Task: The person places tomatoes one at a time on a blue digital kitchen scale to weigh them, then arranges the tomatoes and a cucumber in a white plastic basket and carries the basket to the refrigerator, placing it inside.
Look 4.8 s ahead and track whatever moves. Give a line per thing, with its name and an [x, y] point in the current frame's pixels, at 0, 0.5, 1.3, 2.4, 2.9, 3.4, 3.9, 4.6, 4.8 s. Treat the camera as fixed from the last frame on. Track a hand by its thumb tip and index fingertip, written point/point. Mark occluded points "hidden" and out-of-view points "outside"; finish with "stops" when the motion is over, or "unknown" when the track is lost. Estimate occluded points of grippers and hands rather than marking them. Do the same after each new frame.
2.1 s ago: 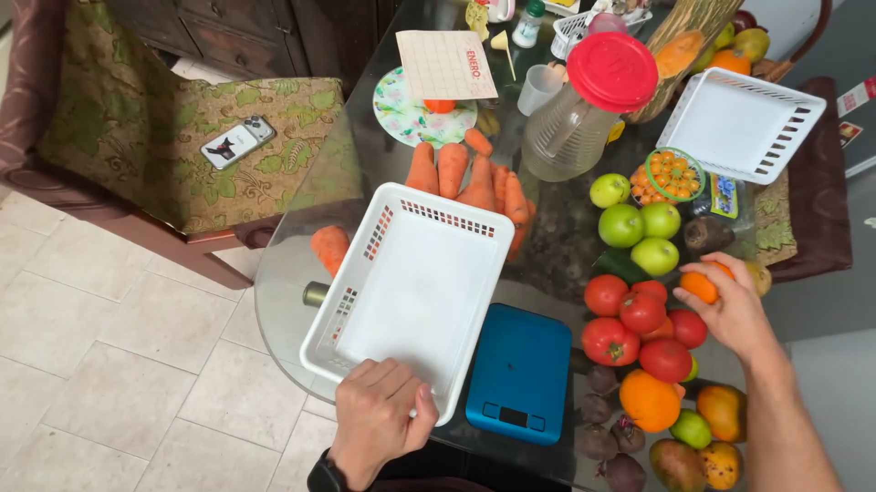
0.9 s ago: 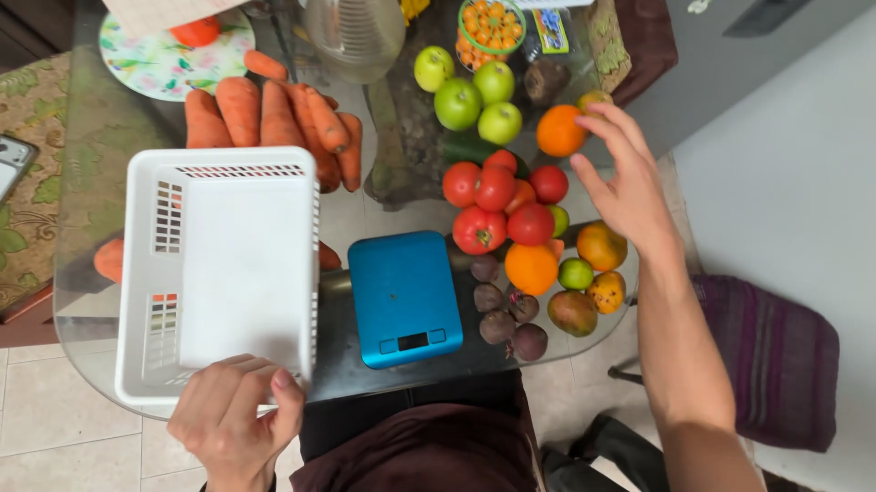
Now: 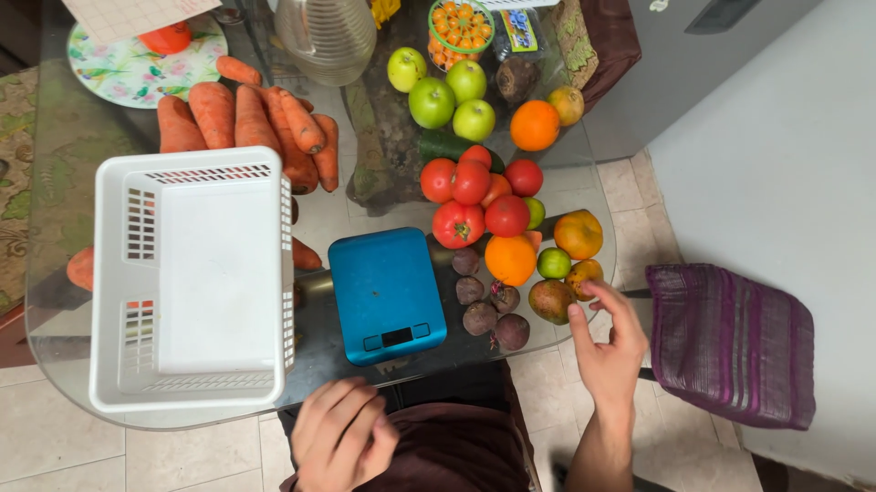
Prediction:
white plastic basket: [193, 279] [193, 279] [193, 279] [223, 284] outside [51, 377] [43, 369] stops
smooth red tomato: [506, 216] [506, 216] [506, 216] [433, 286] [397, 293] [397, 294] [398, 293] [481, 290] [503, 318]
left hand: [383, 412]/[382, 404] [379, 400]/[382, 394] [170, 409]/[205, 427] [226, 407]/[215, 395] [110, 487]/outside [164, 435]/[123, 451] [169, 455]/[130, 463] [384, 390]/[373, 400] [370, 373]/[357, 413]
right hand: [574, 306]/[586, 287] [552, 289]/[562, 264] [518, 244]/[531, 211] [427, 307]/[439, 262] [397, 307]/[400, 274] [395, 314]/[393, 274] [442, 299]/[446, 265] [473, 323]/[502, 270] [511, 347]/[524, 298]

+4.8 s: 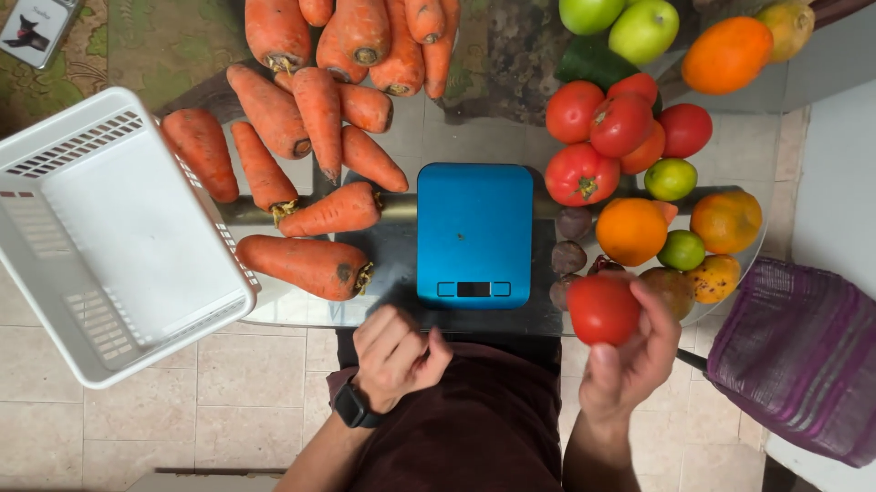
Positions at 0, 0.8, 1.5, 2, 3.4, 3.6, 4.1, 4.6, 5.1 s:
smooth red tomato: [604, 309] [513, 288] [587, 310] [631, 283] [653, 289] stops
left hand: [432, 324]/[411, 360] [406, 292]/[417, 246] [444, 357]/[446, 344] [434, 308]/[425, 310] [427, 343]/[402, 361] [431, 348]/[405, 367] [433, 351]/[409, 361] [434, 342]/[445, 319] [434, 342]/[442, 321]
right hand: [604, 345]/[634, 290] [532, 314]/[528, 260] [571, 340]/[611, 303] [603, 296]/[645, 268] [511, 349]/[518, 355] [512, 340]/[521, 361] [491, 328]/[509, 296] [498, 331]/[501, 311] [512, 334]/[498, 321]

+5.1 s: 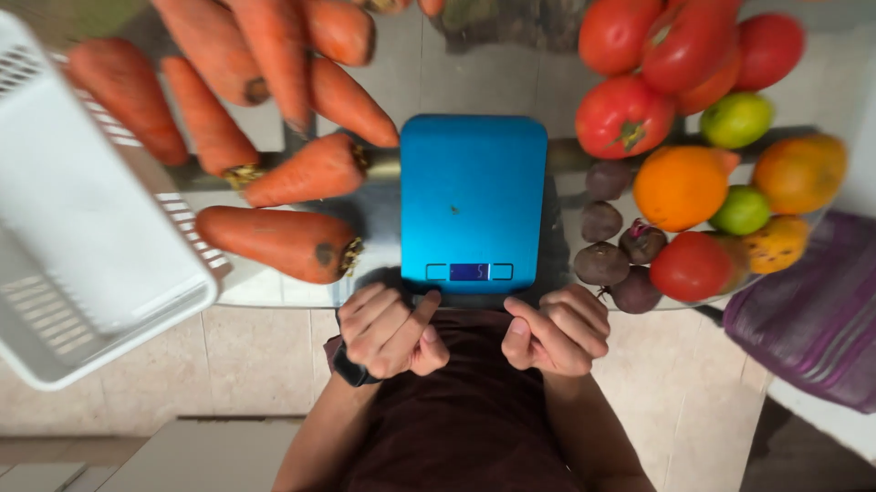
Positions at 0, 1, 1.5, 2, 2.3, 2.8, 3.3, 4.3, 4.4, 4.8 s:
left hand: [432, 332]/[442, 302] [440, 298]/[445, 268] [423, 318]/[410, 334] [420, 319]/[404, 337] [421, 320]/[406, 335] [422, 321]/[407, 335] [420, 321]/[406, 336] [422, 320]/[408, 334] [421, 319]/[408, 334] [415, 320]/[417, 279]
right hand: [522, 315]/[507, 299] [531, 306]/[511, 288] [528, 307]/[523, 308] [514, 300]/[533, 289] [484, 295]/[513, 270] [512, 312]/[544, 310] [515, 309]/[541, 316] [517, 305]/[539, 315] [517, 306]/[539, 315] [528, 326]/[555, 314]

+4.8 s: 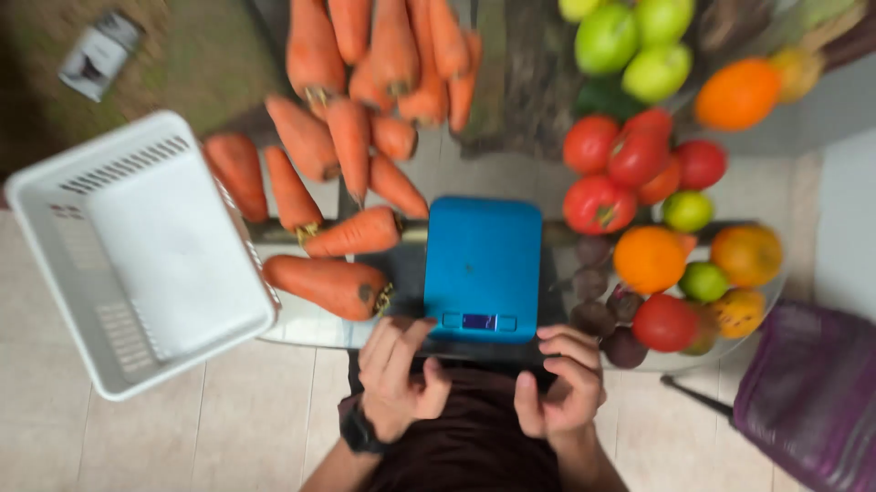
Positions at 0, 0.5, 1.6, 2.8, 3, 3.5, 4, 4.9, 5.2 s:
left hand: [432, 355]/[434, 323] [482, 353]/[417, 287] [463, 386]/[442, 366] [449, 358]/[450, 347] [453, 359]/[464, 324] [443, 377]/[428, 382] stops
right hand: [527, 374]/[549, 364] [483, 352]/[525, 317] [526, 393]/[545, 384] [517, 371]/[531, 397] [517, 371]/[532, 399] [518, 373]/[534, 400] [519, 372]/[533, 399] [496, 381]/[543, 324] [515, 394]/[553, 360]

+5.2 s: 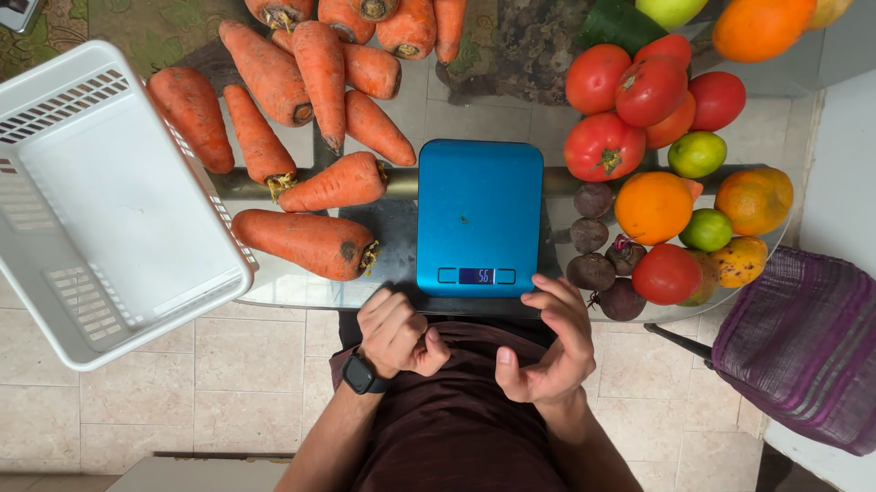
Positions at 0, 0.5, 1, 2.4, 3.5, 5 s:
smooth red tomato: [667, 273] [667, 273] [665, 277] [480, 214] [527, 60] outside
oval red tomato: [650, 90] [650, 90] [650, 90] [650, 90] [650, 90] [489, 224]
left hand: [432, 328]/[417, 334] [432, 329]/[419, 340] [419, 335]/[405, 332] [438, 321]/[417, 336] [525, 76]/[524, 41] [494, 245]/[491, 195]
right hand: [505, 348]/[544, 314] [532, 346]/[568, 334] [623, 290]/[692, 257] [528, 332]/[542, 354] [535, 333]/[550, 349] [528, 324]/[543, 345]

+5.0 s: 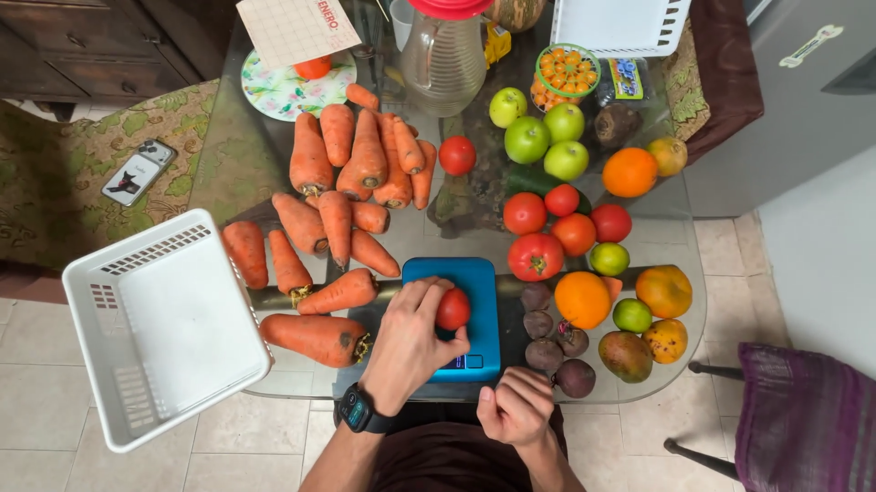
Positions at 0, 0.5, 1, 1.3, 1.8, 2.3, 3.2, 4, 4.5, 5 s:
oval red tomato: [452, 309] [442, 304] [442, 304] [442, 304] [439, 303] [452, 314] [481, 191] [459, 189] stops
small red tomato: [561, 200] [561, 200] [561, 200] [561, 200] [561, 200] [561, 200] [561, 200] [498, 267] [452, 306] [452, 309]

